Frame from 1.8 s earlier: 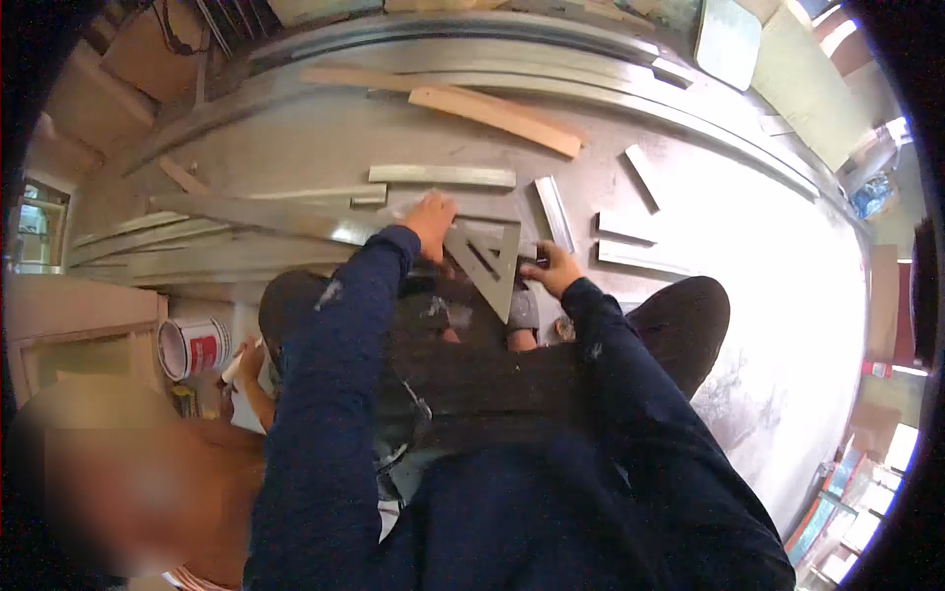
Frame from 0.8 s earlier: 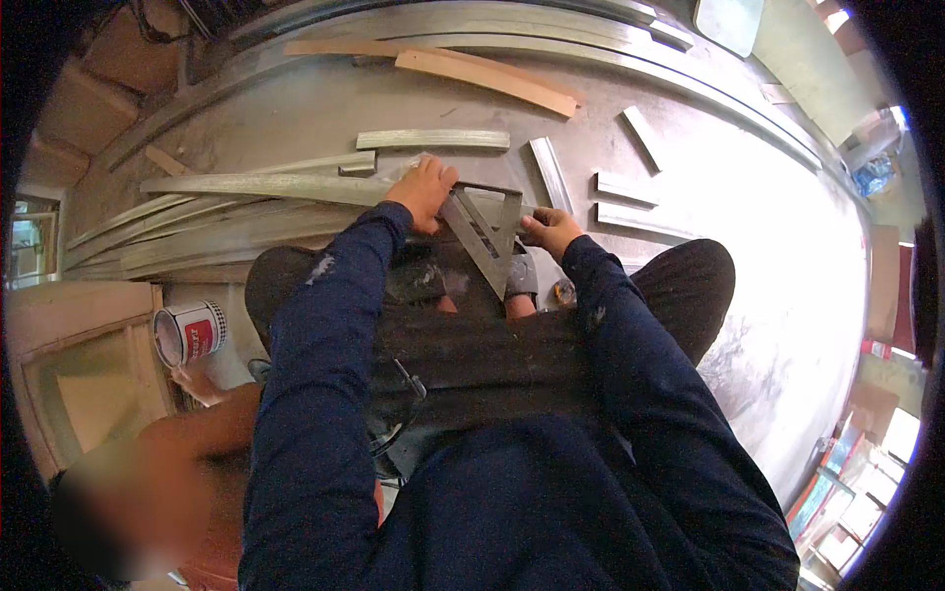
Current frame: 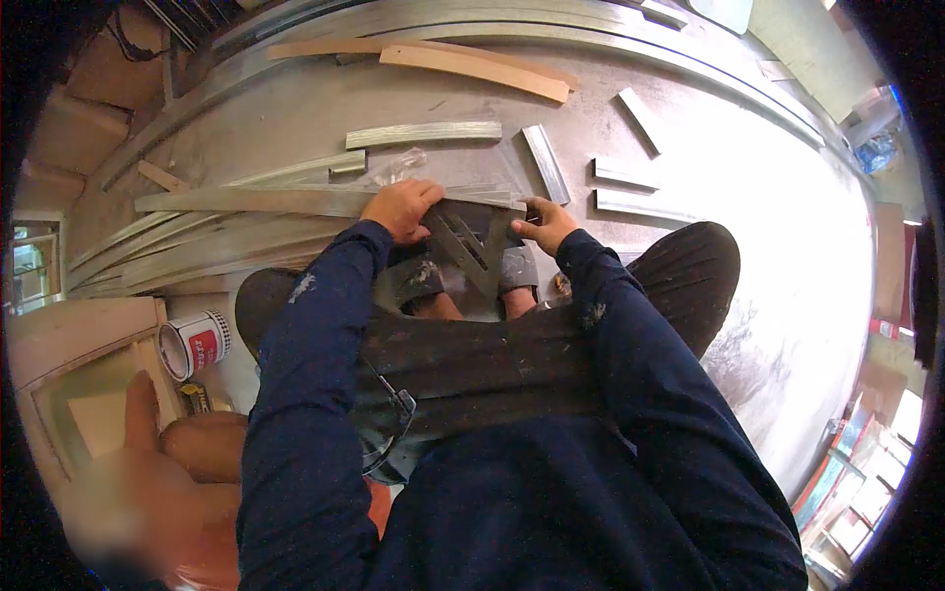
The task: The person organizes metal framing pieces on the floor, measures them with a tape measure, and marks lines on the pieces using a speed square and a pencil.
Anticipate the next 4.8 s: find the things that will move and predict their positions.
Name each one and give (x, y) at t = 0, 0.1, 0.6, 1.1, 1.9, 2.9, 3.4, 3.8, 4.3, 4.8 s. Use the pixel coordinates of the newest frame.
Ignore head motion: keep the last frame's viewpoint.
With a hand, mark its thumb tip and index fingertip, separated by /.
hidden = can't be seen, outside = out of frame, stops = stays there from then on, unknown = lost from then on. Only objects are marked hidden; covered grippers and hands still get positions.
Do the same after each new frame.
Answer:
triangular metal speed square: (477, 238) (477, 238) (476, 239) (478, 236) (475, 239) (481, 234) (484, 224) (486, 221) stops
long metal framing channel: (317, 202) (317, 202) (314, 200) (312, 201) (308, 202) (310, 199) (270, 197) stops
short yellow pencil: hidden hidden hidden hidden (520, 218) (519, 275) hidden hidden hidden hidden
right hand: (511, 224)/(516, 213) (511, 224)/(517, 212) (512, 227)/(521, 206) (512, 228)/(517, 205) (524, 223)/(526, 213) (525, 266)/(521, 264) (530, 186)/(527, 201) (526, 192)/(520, 204) (533, 182)/(521, 194) (536, 216)/(535, 185)

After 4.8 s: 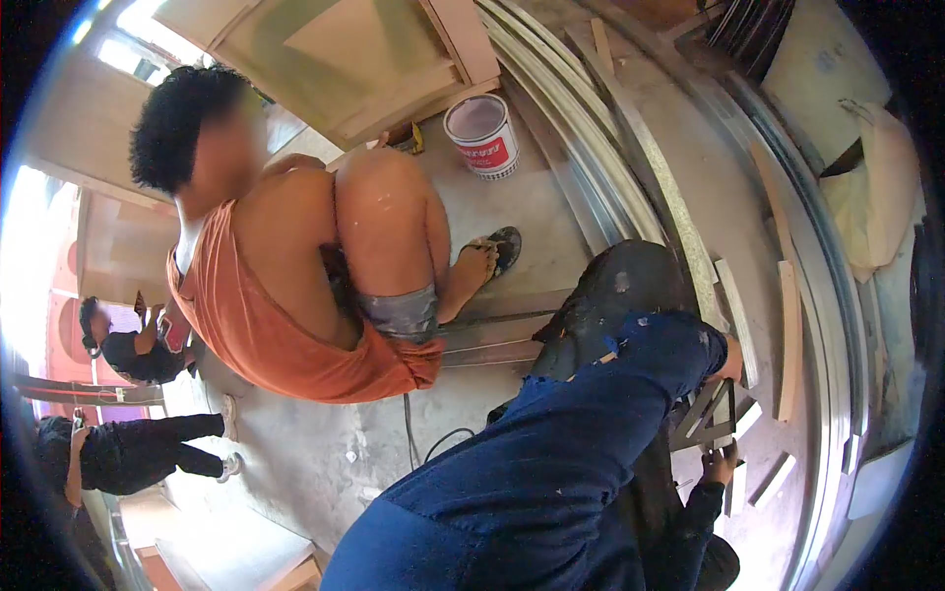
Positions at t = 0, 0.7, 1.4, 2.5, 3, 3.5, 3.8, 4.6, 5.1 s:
long metal framing channel: (675, 210) (676, 209) (677, 206) (693, 232) (708, 271) (681, 227) (671, 206) (675, 208) (696, 273)
right hand: (711, 448)/(727, 435) (705, 442)/(727, 431) (704, 440)/(728, 431) (700, 442)/(727, 437) (710, 439)/(707, 444) (701, 442)/(707, 434) (701, 436)/(700, 441) (699, 438)/(701, 438) (690, 442)/(699, 445)

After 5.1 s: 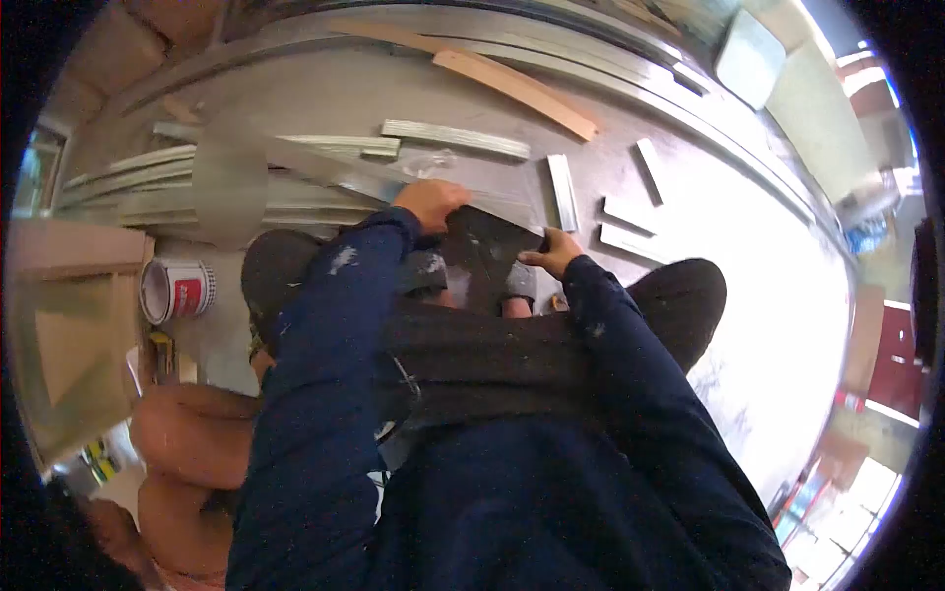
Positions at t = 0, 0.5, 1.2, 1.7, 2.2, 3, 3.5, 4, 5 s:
long metal framing channel: (347, 173) (349, 176) (342, 168) (342, 170) (340, 170) (341, 168) (341, 166) (342, 167) (306, 152)
short yellow pencil: hidden hidden hidden (554, 235) (536, 241) (534, 240) (540, 249) (531, 240) hidden
right hand: (519, 258)/(536, 245) (518, 255)/(533, 241) (517, 254)/(533, 246) (548, 245)/(552, 233) (539, 251)/(542, 234) (533, 247)/(539, 235) (529, 261)/(534, 252) (529, 250)/(536, 241) (540, 213)/(533, 217)

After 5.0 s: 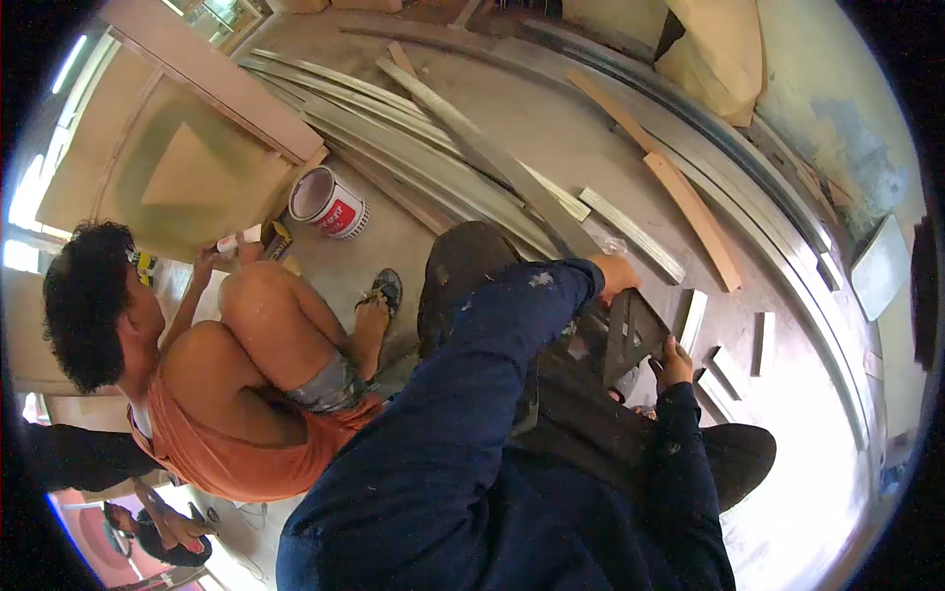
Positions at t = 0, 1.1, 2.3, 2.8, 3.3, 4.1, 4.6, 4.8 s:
triangular metal speed square: (632, 331) (445, 192) hidden hidden hidden hidden hidden hidden
long metal framing channel: (520, 177) (557, 202) (533, 185) (530, 184) (531, 183) (533, 188) (534, 187) (521, 176)
left hand: (611, 299)/(627, 288) (424, 196)/(418, 209) (454, 351)/(444, 349) (457, 364)/(451, 358) (454, 366)/(448, 357) (469, 365)/(462, 356) (481, 179)/(457, 148) (587, 233)/(601, 188)

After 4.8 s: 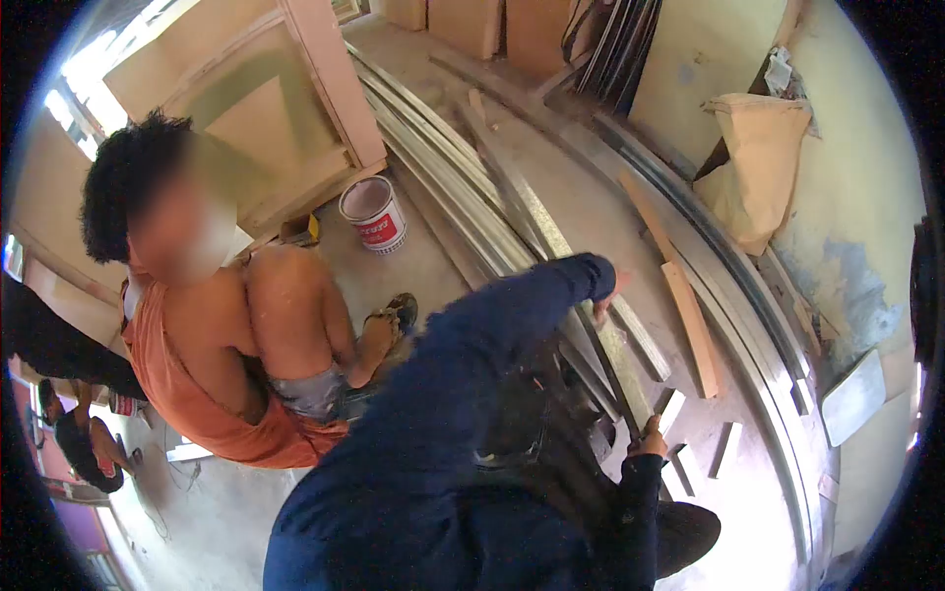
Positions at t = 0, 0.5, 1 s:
long metal framing channel: (561, 251) (575, 275) (563, 280)
left hand: (604, 315)/(625, 280) (592, 339)/(608, 327) (606, 362)/(614, 352)
right hand: (661, 413)/(645, 424) (668, 445)/(666, 452) (692, 452)/(680, 465)

